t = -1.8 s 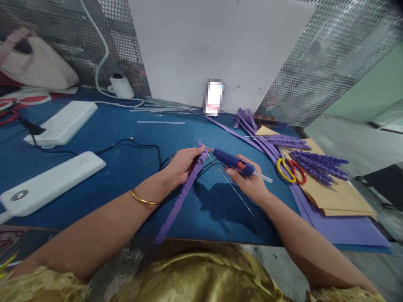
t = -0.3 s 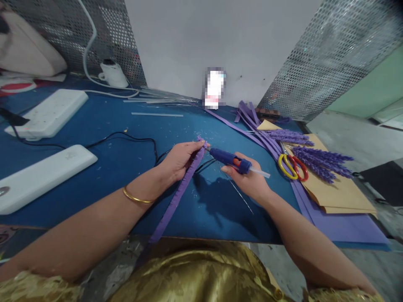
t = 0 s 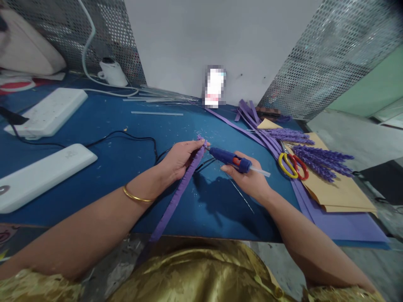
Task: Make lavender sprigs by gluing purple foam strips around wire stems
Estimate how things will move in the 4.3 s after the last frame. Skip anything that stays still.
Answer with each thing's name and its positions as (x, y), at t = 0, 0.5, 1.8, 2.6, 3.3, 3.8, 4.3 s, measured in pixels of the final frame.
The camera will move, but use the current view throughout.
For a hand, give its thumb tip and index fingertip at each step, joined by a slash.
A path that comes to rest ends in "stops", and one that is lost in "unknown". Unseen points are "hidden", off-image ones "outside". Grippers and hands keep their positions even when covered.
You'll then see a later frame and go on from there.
blue hot glue gun: (229, 159) (228, 160) (227, 163) (225, 165) (225, 166) (246, 146) (240, 141)
purple foam strip on wire stem: (186, 180) (185, 180) (184, 180) (184, 180) (184, 180) (183, 182) (190, 174)
left hand: (209, 140)/(209, 144) (209, 140)/(209, 144) (207, 141)/(208, 144) (207, 140)/(207, 144) (203, 139)/(206, 143) (206, 139)/(207, 144) (220, 129)/(219, 136)
right hand: (219, 167)/(236, 170) (218, 168)/(234, 171) (217, 171)/(233, 174) (215, 175)/(232, 176) (216, 176)/(232, 176) (239, 143)/(238, 150) (240, 138)/(239, 133)

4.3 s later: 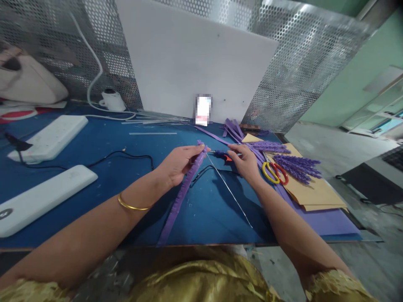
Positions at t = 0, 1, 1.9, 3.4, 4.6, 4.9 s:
purple foam strip on wire stem: (186, 185) (187, 191) (192, 192) (186, 194) stops
left hand: (208, 145)/(208, 151) (210, 160)/(209, 166) (207, 158)/(206, 163) (206, 163)/(201, 168) (208, 161)/(204, 170) (209, 162)/(205, 166)
right hand: (226, 152)/(226, 148) (207, 159)/(205, 161) (208, 164)/(208, 163) (211, 165)/(205, 165) (208, 165)/(207, 165) (208, 166)/(208, 165)

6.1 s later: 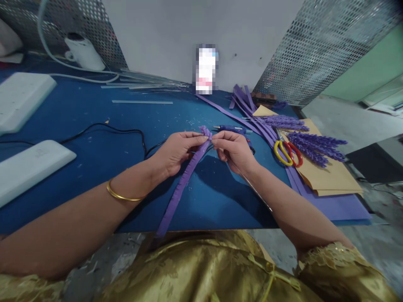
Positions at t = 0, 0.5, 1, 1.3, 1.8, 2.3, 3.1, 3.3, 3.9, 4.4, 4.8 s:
left hand: (212, 140)/(207, 141) (209, 141)/(206, 145) (212, 142)/(206, 145) (214, 141)/(203, 147) (209, 139)/(201, 147) (212, 138)/(205, 147) (212, 140)/(208, 142) (212, 140)/(207, 141) (213, 143)/(208, 148) (212, 141)/(206, 146) (209, 141)/(202, 149)

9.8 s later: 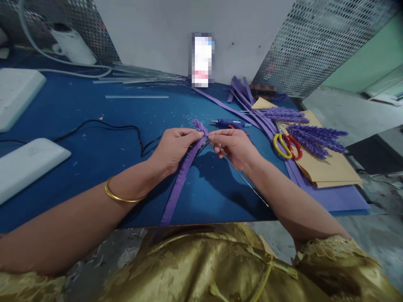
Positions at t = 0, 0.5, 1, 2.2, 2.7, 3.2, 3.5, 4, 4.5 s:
blue hot glue gun: (232, 125) (232, 125) (232, 125) (232, 125) (232, 125) (234, 124) (259, 101) (238, 126) (228, 138)
left hand: (207, 134)/(207, 140) (210, 136)/(208, 141) (208, 139)/(207, 142) (207, 132)/(205, 137) (205, 132)/(203, 135) (201, 129)/(200, 131) (199, 127)/(198, 129) (197, 123)/(194, 126) (197, 121)/(193, 124)
right hand: (208, 138)/(208, 138) (210, 136)/(212, 136) (214, 138)/(212, 140) (208, 139)/(207, 139) (222, 124)/(224, 130) (231, 126)/(240, 134) (246, 108)/(244, 111) (227, 136)/(227, 140) (218, 152)/(227, 153)

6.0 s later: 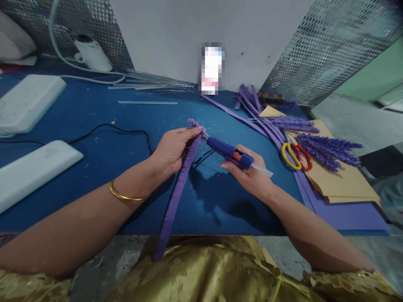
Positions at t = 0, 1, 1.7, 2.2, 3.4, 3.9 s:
blue hot glue gun: (229, 152) (228, 155) (224, 159) (222, 163) (248, 141) (241, 129)
right hand: (218, 163)/(233, 164) (217, 165)/(236, 168) (214, 172)/(232, 170) (212, 175)/(231, 173) (248, 128)/(241, 139) (239, 141)/(240, 135)

